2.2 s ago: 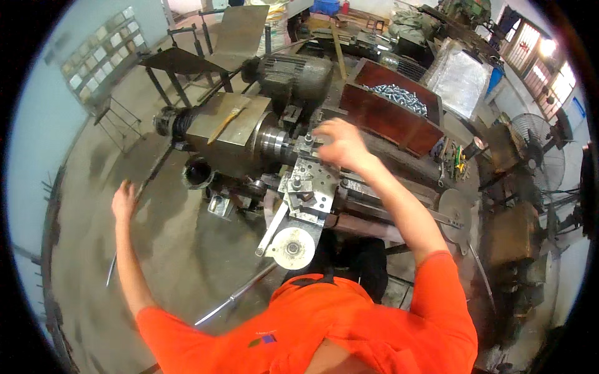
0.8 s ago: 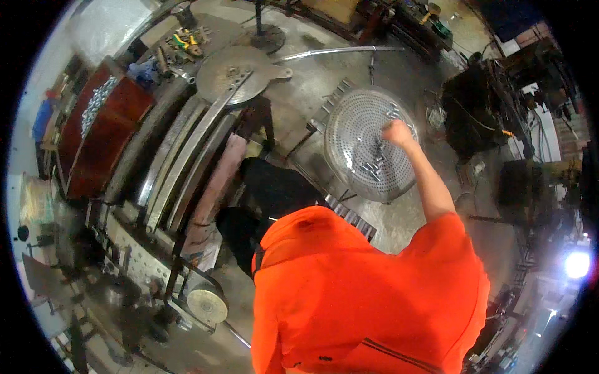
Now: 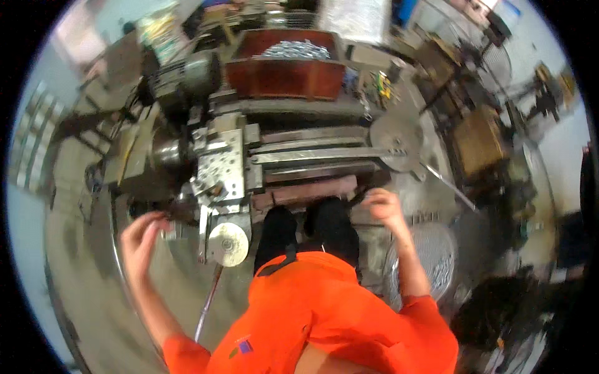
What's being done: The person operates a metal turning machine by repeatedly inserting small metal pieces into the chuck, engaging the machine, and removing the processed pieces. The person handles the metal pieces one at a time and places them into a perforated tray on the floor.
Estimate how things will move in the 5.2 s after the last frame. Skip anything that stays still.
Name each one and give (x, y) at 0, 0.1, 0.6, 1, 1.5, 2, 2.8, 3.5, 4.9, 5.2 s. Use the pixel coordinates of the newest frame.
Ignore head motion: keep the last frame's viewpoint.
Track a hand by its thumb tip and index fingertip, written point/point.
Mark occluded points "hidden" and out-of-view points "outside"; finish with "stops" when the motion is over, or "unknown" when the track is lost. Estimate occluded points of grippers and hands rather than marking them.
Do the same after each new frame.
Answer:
long curved steel chuck lever: (119, 257) (119, 257) (119, 257) (119, 257) (124, 282) (99, 270) (98, 260) stops
steel feed lever on large dark disc: (452, 188) (452, 188) (452, 188) (452, 188) (452, 188) (452, 188) (452, 188) (447, 202) (452, 176) (456, 188)
small metal piece: (365, 202) (288, 192) (236, 200) (192, 160) (188, 149) stops
left hand: (156, 224)/(159, 217) (202, 198)/(213, 199) (234, 195)/(239, 209) (145, 217)/(149, 214) (133, 290)/(132, 295) (103, 283)/(101, 282) (162, 234)/(158, 232) (216, 286)/(210, 275) (186, 263)/(186, 262) (165, 237)/(158, 234)
right hand: (373, 214)/(368, 206) (309, 210)/(297, 200) (254, 219)/(242, 208) (209, 168)/(197, 161) (197, 154)/(195, 150) (195, 152)/(199, 146) (389, 165)/(385, 152) (438, 199)/(444, 195) (439, 180)/(450, 168) (437, 196)/(443, 188)

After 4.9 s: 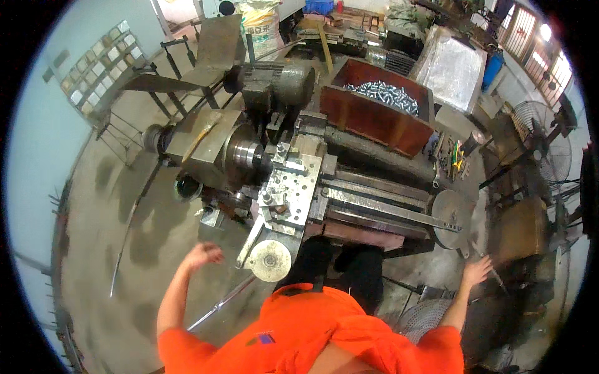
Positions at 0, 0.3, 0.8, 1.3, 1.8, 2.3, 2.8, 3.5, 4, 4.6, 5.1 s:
long curved steel chuck lever: (131, 215) (131, 215) (131, 215) (126, 220) (152, 225) (153, 212) hidden hidden (147, 238) stops
steel feed lever on large dark disc: (489, 266) (486, 278) stops
small metal piece: (265, 157) (265, 157) (265, 157) (265, 157) (259, 155) (382, 97) (462, 303) hidden hidden hidden hidden
small metal piece: hidden hidden hidden hidden hidden hidden hidden (416, 337) (362, 224) (293, 206) (270, 153)
left hand: (217, 254)/(217, 252) (204, 220)/(198, 214) (212, 217)/(206, 214) (136, 201)/(134, 200) (152, 246)/(149, 253) (161, 221)/(159, 224) (161, 214)/(160, 215) (161, 216)/(159, 213) (303, 219)/(303, 212) (278, 211)/(279, 216) (149, 251)/(143, 243)
right hand: (475, 264)/(489, 255) (468, 279)/(476, 272) (462, 253)/(470, 242) (303, 161)/(296, 145) (268, 167)/(267, 158) (384, 114)/(382, 100) (456, 310)/(459, 304) (423, 336)/(424, 339) (365, 261)/(362, 237) (305, 228)/(292, 215) (273, 165)/(275, 157)

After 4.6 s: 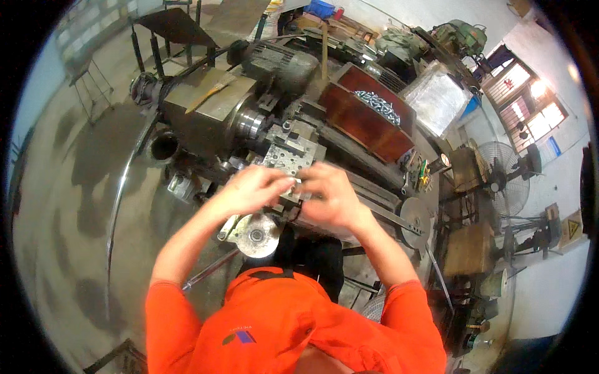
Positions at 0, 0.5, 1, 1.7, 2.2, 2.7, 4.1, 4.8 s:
long curved steel chuck lever: (118, 198) (118, 196) (99, 176) (101, 164) stops
steel feed lever on large dark disc: (441, 279) (441, 279) (441, 279) (441, 279) (440, 283) (420, 293) (436, 277) (442, 278)
small metal piece: (296, 181) (266, 130) (273, 134) (264, 132) stops
left hand: (287, 181)/(282, 188) (115, 211)/(109, 201) (92, 196)/(91, 195) (176, 189)/(170, 180) (170, 217)/(167, 207) (214, 265)/(216, 260) (176, 209)/(172, 205) (178, 187)/(173, 183)
right hand: (309, 202)/(299, 188) (270, 141)/(272, 135) (274, 140)/(275, 136) (368, 189)/(362, 167) (428, 275)/(438, 267) (414, 291)/(419, 290) (425, 280)/(440, 275) (415, 252)/(417, 247)

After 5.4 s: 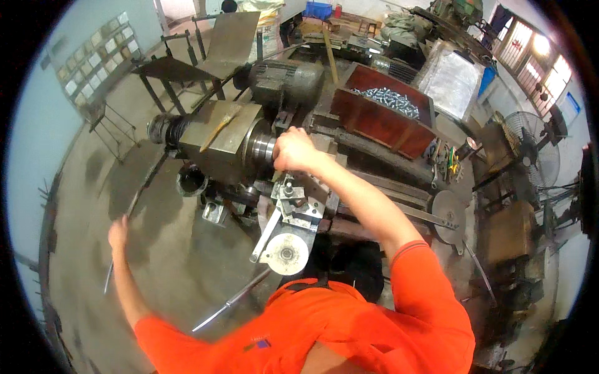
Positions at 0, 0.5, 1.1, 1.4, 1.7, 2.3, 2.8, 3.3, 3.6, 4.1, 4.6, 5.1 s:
long curved steel chuck lever: (131, 210) (160, 219) (151, 199) (154, 197) (156, 195) (163, 190) (153, 230) (153, 230) (153, 230) (154, 235) (129, 211) (132, 206)
small metal piece: (277, 151) (283, 147) (402, 298) (428, 334) hidden hidden hidden hidden hidden hidden hidden hidden
small metal piece: hidden hidden hidden hidden (408, 345) (431, 286) (338, 214) (303, 205) (284, 182) (281, 148) stops
left hand: (127, 212)/(125, 215) (162, 240)/(154, 247) (156, 211)/(155, 212) (168, 217)/(163, 218) (175, 220)/(169, 220) (169, 201)/(163, 189) (335, 209)/(342, 220) (302, 196)/(297, 216) (269, 185)/(270, 196) (153, 246)/(148, 236) (121, 225)/(120, 224) (212, 215)/(206, 210)
right hand: (286, 163)/(285, 153) (291, 152)/(295, 146) (443, 228)/(448, 216) (424, 335)/(426, 334) (407, 346)/(410, 347) (425, 301)/(425, 291) (346, 241)/(337, 222) (319, 230)/(302, 216) (305, 197)/(292, 188) (285, 159)/(289, 151) (289, 158)/(290, 153) (353, 174)/(346, 159)

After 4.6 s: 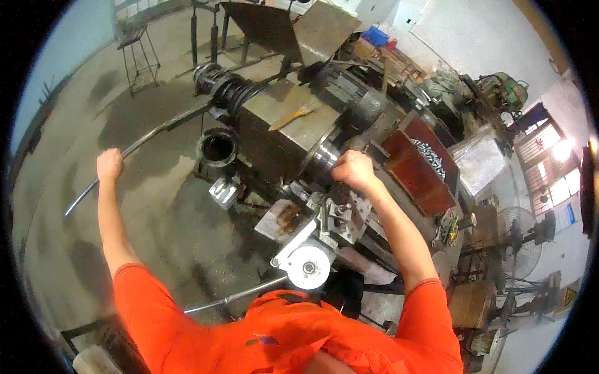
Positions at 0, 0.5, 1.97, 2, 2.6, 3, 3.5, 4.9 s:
long curved steel chuck lever: (133, 148) (142, 145) (142, 145) (142, 145) (142, 145) (142, 145) (142, 145) (164, 149)
steel feed lever on large dark disc: (443, 327) (443, 327) (422, 329) (422, 328) (450, 323) (446, 330) stops
steel lever on pale round disc: (229, 298) (229, 298) (239, 279) (239, 281) (234, 291) stops
small metal switch handle: (222, 192) (221, 186) (238, 191) (238, 191) (238, 191) (220, 183) (221, 185) hidden
small metal piece: (337, 165) (333, 165) (333, 165) (333, 165) (333, 165) (333, 165) (333, 165) (464, 212)
left hand: (117, 159)/(116, 158) (217, 190)/(212, 182) (250, 279)/(250, 275) (249, 279)/(249, 276) (239, 241)/(234, 235) (221, 185)/(211, 180) (217, 186)/(211, 181) (172, 164)/(170, 162)
right hand: (339, 175)/(339, 169) (392, 215)/(391, 199) (409, 332)/(413, 333) (410, 332)/(414, 332) (435, 320)/(448, 318) (402, 334)/(407, 332) (425, 279)/(430, 269) (449, 233)/(455, 221)

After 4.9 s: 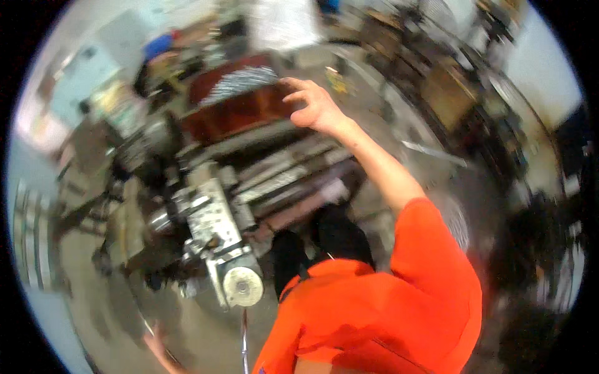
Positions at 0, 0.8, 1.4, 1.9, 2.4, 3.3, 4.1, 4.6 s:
long curved steel chuck lever: (145, 323) (148, 327) (151, 330) (157, 346) (151, 347) (136, 338) stops
steel feed lever on large dark disc: (435, 153) (435, 153) (435, 153) (435, 153) (435, 153) (435, 153) (436, 176) (421, 180)
steel lever on pale round disc: (244, 342) (244, 342) (244, 342) (244, 342) (244, 342) (244, 342) (245, 342) (245, 329)
small metal piece: hidden (421, 252) (337, 171) (178, 215) stops
left hand: (155, 323)/(155, 323) (147, 319)/(151, 328) (162, 328)/(160, 329) (181, 350)/(175, 352) (170, 355)/(168, 359) (185, 296)/(182, 296) (253, 322)/(249, 316) (253, 316)/(251, 315)
right hand: (299, 114)/(291, 98) (425, 251)/(429, 252) (349, 187)/(340, 180) (187, 219)/(186, 211) (184, 222)/(185, 213) (368, 161)/(364, 151) (428, 175)/(432, 171) (419, 187)/(426, 181)

